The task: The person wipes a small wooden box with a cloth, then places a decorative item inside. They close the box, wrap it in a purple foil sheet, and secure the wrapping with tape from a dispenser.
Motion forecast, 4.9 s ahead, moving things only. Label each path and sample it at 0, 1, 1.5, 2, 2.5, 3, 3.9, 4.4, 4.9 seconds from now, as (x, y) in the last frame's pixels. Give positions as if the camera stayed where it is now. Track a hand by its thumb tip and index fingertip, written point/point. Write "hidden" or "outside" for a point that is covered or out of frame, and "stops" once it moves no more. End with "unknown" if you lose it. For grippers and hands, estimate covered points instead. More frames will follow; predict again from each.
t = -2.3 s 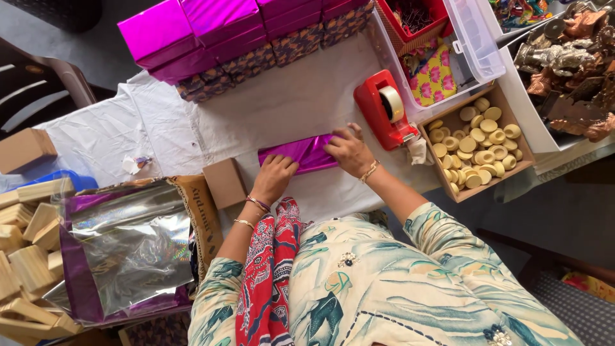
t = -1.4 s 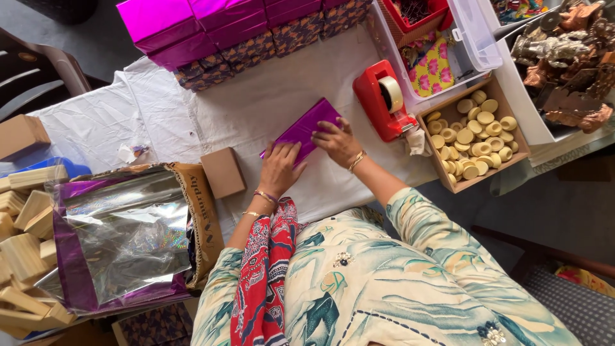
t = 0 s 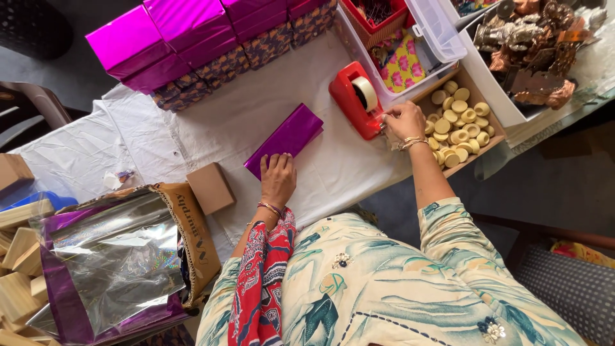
left hand: (294, 168)/(289, 154) (292, 167)/(290, 154) (294, 169)/(291, 154) (293, 166)/(291, 156) (291, 173)/(292, 155) (290, 175)/(292, 156) stops
right hand: (383, 116)/(386, 114) (391, 127)/(400, 121) (389, 125)/(397, 122) (385, 139)/(385, 130) (330, 155)/(337, 146) (303, 148)/(311, 140) (303, 151)/(309, 144) (309, 157)/(317, 151) (297, 149)/(307, 146)

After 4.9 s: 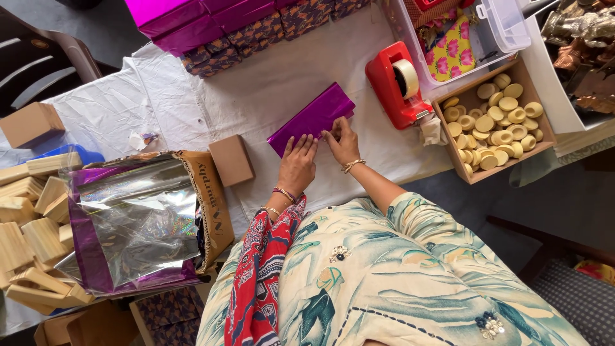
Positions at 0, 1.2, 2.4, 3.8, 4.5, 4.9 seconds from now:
left hand: (310, 161)/(315, 138) (309, 162)/(315, 139) (323, 138)/(299, 103) (317, 122)/(311, 111) (315, 123)/(295, 97) (311, 128)/(281, 115)
right hand: (323, 131)/(333, 129) (322, 134)/(339, 135) (326, 143)/(331, 129) (321, 139)/(326, 108) (330, 115)/(327, 101) (330, 116)/(327, 100)

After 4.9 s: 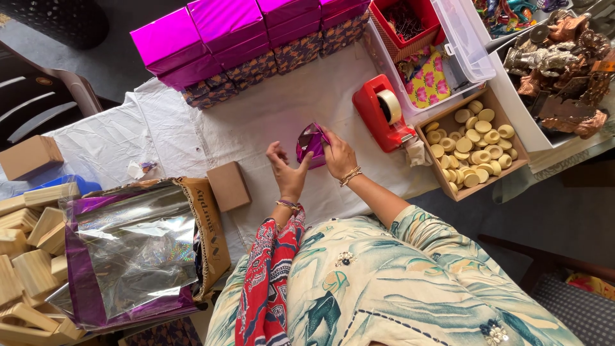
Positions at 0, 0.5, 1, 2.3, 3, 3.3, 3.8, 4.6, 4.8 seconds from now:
left hand: (308, 151)/(279, 140) (304, 146)/(282, 134) (308, 148)/(282, 133) (305, 132)/(299, 109) (285, 125)/(275, 108) (300, 152)/(286, 136) (307, 154)/(305, 141) (310, 161)/(311, 153) (309, 158)/(311, 151)
right hand: (325, 140)/(322, 126) (325, 144)/(320, 128) (320, 142)/(328, 132) (321, 150)/(328, 129) (321, 149)/(329, 128) (321, 149)/(328, 129) (325, 149)/(320, 138) (325, 155)/(323, 150) (325, 152)/(320, 147)

